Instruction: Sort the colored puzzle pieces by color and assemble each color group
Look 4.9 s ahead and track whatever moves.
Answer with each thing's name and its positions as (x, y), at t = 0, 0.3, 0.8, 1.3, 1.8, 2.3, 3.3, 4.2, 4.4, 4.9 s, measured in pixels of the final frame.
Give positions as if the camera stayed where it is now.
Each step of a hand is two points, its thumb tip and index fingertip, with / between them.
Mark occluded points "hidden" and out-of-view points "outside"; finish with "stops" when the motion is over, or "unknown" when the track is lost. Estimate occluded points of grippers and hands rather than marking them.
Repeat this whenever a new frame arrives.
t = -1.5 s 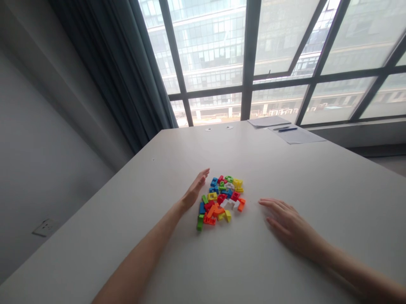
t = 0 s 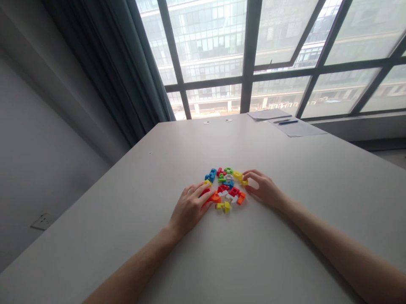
yellow puzzle piece: (237, 176) (237, 176) (237, 176) (237, 176) (237, 176) (244, 182) (247, 182) (238, 185) (238, 184) (244, 187)
yellow puzzle piece: (244, 182) (246, 187) (245, 186) (244, 185) (243, 193) stops
pile of multicolored puzzle pieces: (219, 189) (220, 188) (215, 186) (209, 182) (208, 184) (211, 187) stops
left hand: (212, 202)/(216, 193) (212, 202)/(216, 193) (239, 210)/(247, 195) (226, 196)/(232, 189) (228, 197)/(231, 188) (239, 215)/(250, 211) (243, 218)/(249, 202) (239, 210)/(242, 197) (239, 211)/(241, 194) (239, 214)/(246, 201)

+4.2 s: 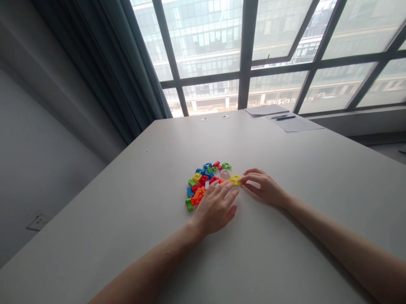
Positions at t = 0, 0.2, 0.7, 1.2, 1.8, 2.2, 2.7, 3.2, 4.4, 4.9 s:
yellow puzzle piece: (235, 180) (235, 179) (241, 182) (256, 170) stops
yellow puzzle piece: (239, 187) (239, 187) (239, 187) (239, 187) (240, 186) (244, 176) stops
yellow puzzle piece: (197, 177) (197, 177) (197, 177) (197, 177) (196, 177) (196, 176) (195, 172) (224, 179) (261, 173) (266, 180)
left hand: (236, 206)/(239, 192) (236, 206)/(238, 189) (237, 209)/(243, 196) (236, 211)/(242, 195) (208, 177)/(209, 172) (198, 179)/(192, 177) (196, 176)/(192, 175) (221, 185)/(219, 181) (231, 196)/(231, 189) (226, 190)/(227, 187)
right hand: (244, 184)/(240, 183) (244, 183)/(238, 178) (245, 181)/(245, 180) (261, 169)/(261, 166) (243, 188)/(243, 187) (249, 178)/(249, 177) (248, 178)/(248, 175) (247, 181)/(243, 176) (264, 177)/(264, 172) (270, 183)/(271, 179)

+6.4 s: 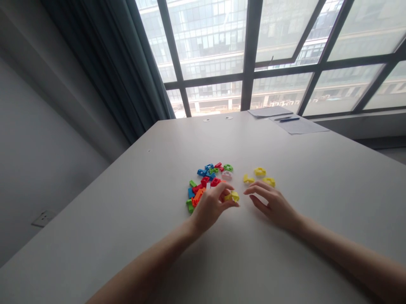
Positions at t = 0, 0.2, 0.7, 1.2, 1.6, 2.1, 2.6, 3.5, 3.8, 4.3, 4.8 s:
yellow puzzle piece: (259, 172) (259, 172) (259, 172) (259, 172) (259, 172) (259, 172) (259, 172) (259, 172) (262, 175) (263, 179) (266, 178)
yellow puzzle piece: (248, 180) (248, 180) (248, 180) (248, 180) (248, 180) (248, 180) (248, 180) (253, 180) (254, 182) (257, 181) hidden
yellow puzzle piece: (232, 197) (239, 203) (237, 202) (241, 202) (243, 199) (252, 185) (274, 167) (273, 170) stops
left hand: (240, 203)/(233, 192) (243, 211)/(238, 197) (235, 202)/(240, 191) (241, 207)/(240, 192) (238, 204)/(241, 193) (235, 202)/(238, 192) (235, 205)/(243, 204) (252, 190)/(254, 175) (251, 189)/(253, 176) (256, 191)/(259, 178) (256, 195)/(263, 175)
right hand: (251, 195)/(245, 196) (248, 200)/(246, 198) (244, 207)/(245, 200) (244, 208)/(247, 201) (246, 204)/(247, 197) (257, 191)/(257, 184) (276, 171)/(278, 168) (268, 181)/(263, 169) (270, 185)/(260, 173) (273, 187)/(262, 176) (272, 183)/(267, 175)

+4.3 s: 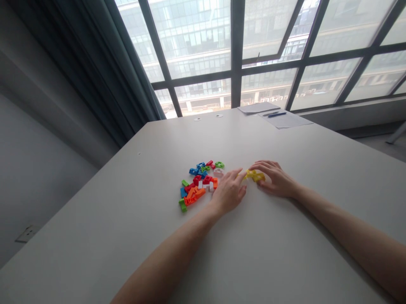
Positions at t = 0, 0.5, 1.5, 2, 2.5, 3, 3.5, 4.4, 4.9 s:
left hand: (245, 186)/(248, 173) (246, 190)/(251, 170) (245, 191)/(251, 170) (253, 192)/(256, 179) (253, 193)/(256, 181) (251, 192)/(255, 181) (245, 189)/(253, 182) (240, 177)/(239, 170) (247, 186)/(247, 179)

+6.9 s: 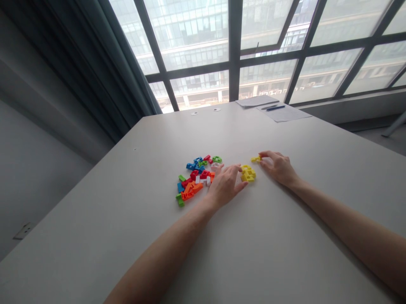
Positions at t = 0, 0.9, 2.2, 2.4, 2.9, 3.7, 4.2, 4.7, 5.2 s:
yellow puzzle piece: (256, 159) (249, 165) (247, 165) stops
left hand: (246, 182)/(243, 173) (246, 182)/(249, 171) (246, 183)/(242, 172) (245, 183)/(244, 175) (247, 183)/(242, 175) (248, 183)/(242, 176) (244, 176)/(241, 171) (224, 186)/(228, 183) (220, 202)/(226, 198)
right hand: (261, 160)/(259, 157) (254, 167)/(250, 164) (257, 173)/(253, 169) (256, 173)/(253, 170) (256, 173)/(253, 171) (255, 173)/(254, 171) (262, 158)/(260, 161) (263, 159)/(260, 162) (261, 162)/(259, 164)

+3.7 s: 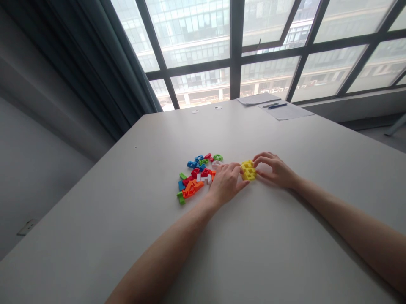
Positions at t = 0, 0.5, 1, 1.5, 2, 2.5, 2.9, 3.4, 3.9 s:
yellow puzzle piece: (247, 170) (247, 170) (247, 170) (247, 170) (247, 170) (247, 170) (246, 171) (246, 171) (270, 171)
yellow puzzle piece: (247, 177) (248, 178) (248, 178) (248, 178) (248, 178) (248, 178) (247, 178) (247, 179) (272, 178)
yellow puzzle piece: (252, 172) (252, 173) (252, 173) (252, 173) (252, 173) (252, 173) (252, 174) (253, 173) (278, 173)
yellow puzzle piece: (247, 164) (247, 164) (247, 164) (247, 164) (247, 164) (247, 164) (246, 165) (246, 166) (269, 165)
left hand: (249, 181)/(243, 174) (245, 174)/(242, 169) (226, 184)/(230, 181) (221, 200)/(228, 196) stops
right hand: (256, 171)/(255, 170) (264, 156)/(261, 159) (264, 157)/(261, 161) (263, 160)/(260, 162) (262, 162)/(259, 163) (253, 177)/(244, 158) (249, 184)/(238, 162) (249, 181)/(237, 162) (276, 181)/(260, 160)

